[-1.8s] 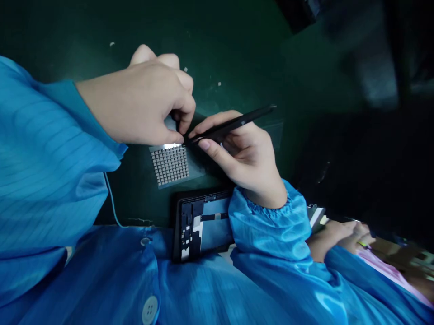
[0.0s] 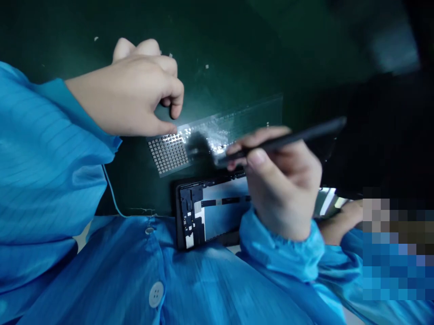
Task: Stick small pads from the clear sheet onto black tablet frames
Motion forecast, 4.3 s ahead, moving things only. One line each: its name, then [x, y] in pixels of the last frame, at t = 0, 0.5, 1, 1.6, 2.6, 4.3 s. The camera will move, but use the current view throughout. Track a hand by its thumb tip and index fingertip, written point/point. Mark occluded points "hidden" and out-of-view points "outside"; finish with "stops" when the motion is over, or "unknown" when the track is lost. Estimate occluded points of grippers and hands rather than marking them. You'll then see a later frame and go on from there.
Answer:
black tweezers: [283, 141] [251, 207] [219, 98] [219, 93] [251, 121] [285, 155]
left hand: [197, 124]/[167, 119] [203, 120]/[165, 111] [206, 126]/[168, 118] [197, 133]/[167, 117] [210, 132]/[167, 115] unknown
right hand: [235, 154]/[234, 145] [219, 197]/[228, 190] [183, 130]/[185, 119] [197, 125]/[196, 118] [204, 148]/[203, 141] [252, 161]/[250, 150]

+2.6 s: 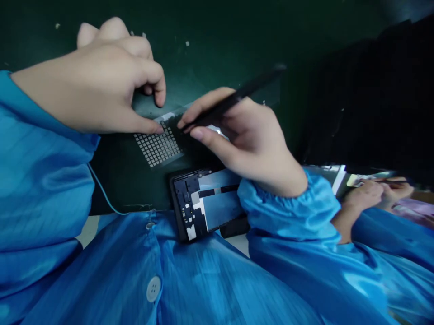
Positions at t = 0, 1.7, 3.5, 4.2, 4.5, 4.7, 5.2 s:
black tablet frame: [216, 200] [216, 200] [216, 200] [216, 200] [216, 200] [232, 195] [237, 193]
black tweezers: [234, 98] [279, 134] [297, 134] [200, 92] [364, 162] [324, 219] [307, 224]
right hand: [188, 136]/[187, 129] [243, 144]/[241, 133] [249, 142]/[250, 132] [166, 124]/[186, 107] [333, 161]/[323, 158] [304, 211]/[299, 207] [278, 212]/[285, 210]

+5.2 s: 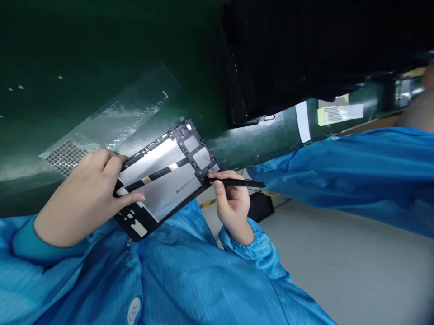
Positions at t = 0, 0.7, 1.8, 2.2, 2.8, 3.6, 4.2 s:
black tablet frame: [164, 179] [169, 187] hidden hidden hidden hidden hidden
black tablet frame: hidden hidden hidden hidden hidden [150, 271] [127, 203]
black tweezers: [237, 182] hidden hidden hidden hidden hidden [127, 155]
left hand: [146, 200]/[125, 165] [129, 196]/[116, 165] unknown
right hand: [215, 181]/[214, 177] [189, 200]/[195, 167] unknown

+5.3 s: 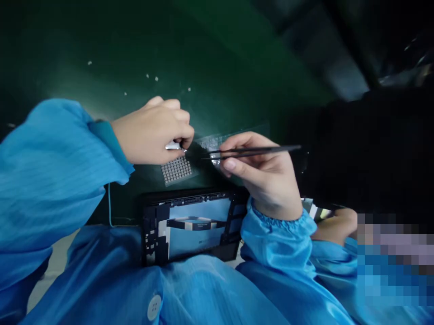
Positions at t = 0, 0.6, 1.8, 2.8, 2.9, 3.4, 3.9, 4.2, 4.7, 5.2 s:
black tweezers: [252, 152] [222, 141] [231, 211] [241, 182] [231, 214] [221, 231] [227, 152] [224, 152] [266, 212] [272, 183]
left hand: [185, 154]/[179, 149] [181, 154]/[175, 146] [181, 154]/[179, 145] [180, 156]/[180, 148] [182, 154]/[180, 149] [202, 158]/[180, 149] [205, 158]/[180, 147] [211, 157]/[180, 147] [209, 167]/[181, 145] [210, 166]/[180, 145]
right hand: [226, 160]/[219, 150] [195, 159]/[192, 153] [192, 202]/[194, 192] [211, 181]/[213, 173] [208, 204]/[216, 199] [191, 211]/[197, 204] [192, 171]/[198, 159] [192, 174]/[195, 161] [238, 198]/[246, 197] [223, 182]/[227, 175]

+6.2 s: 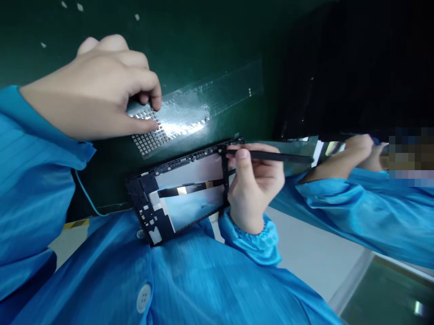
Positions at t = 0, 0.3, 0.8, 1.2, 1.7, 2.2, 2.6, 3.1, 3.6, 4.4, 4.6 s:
black tablet frame: [186, 191] [186, 191] [186, 191] [186, 191] [201, 189] [203, 187] [200, 189] [344, 117] hidden hidden hidden
black tweezers: [270, 156] [264, 161] [201, 110] [200, 106] [273, 217] [266, 216] [269, 223] [377, 142] outside hidden hidden
left hand: [167, 127]/[148, 102] [160, 129]/[150, 98] [164, 123]/[139, 101] [166, 125]/[144, 105] [188, 199]/[171, 156] [184, 195]/[174, 152] [182, 192]/[178, 153] [173, 185]/[173, 144] [164, 168]/[169, 144] unknown
right hand: [244, 150]/[250, 148] [231, 153]/[236, 150] [172, 138]/[174, 128] [172, 139]/[176, 131] [254, 210]/[256, 209] [247, 207]/[252, 207] [245, 220]/[242, 220] [350, 115]/[322, 76] unknown

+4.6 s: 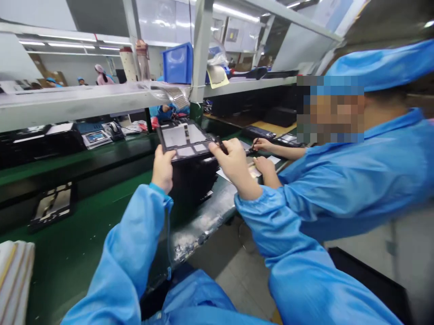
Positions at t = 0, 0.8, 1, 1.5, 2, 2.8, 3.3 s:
black tablet frame: [184, 140] [155, 269] [150, 275] [150, 275] [150, 275] [150, 275] [189, 266]
black tweezers: [222, 146] [143, 221] [123, 227] [120, 232] [134, 240] [163, 256] [202, 265]
left hand: [171, 142]/[169, 140] [123, 257]/[128, 245] [121, 248]/[122, 246] [124, 250]/[120, 249] [125, 249]/[123, 250] [123, 243]/[124, 244] [119, 275]/[143, 268]
right hand: [208, 148]/[214, 159] [137, 233]/[136, 230] [117, 240]/[120, 238] [115, 248]/[119, 244] [131, 252]/[130, 248] [162, 261]/[156, 267] [184, 273]/[194, 265]

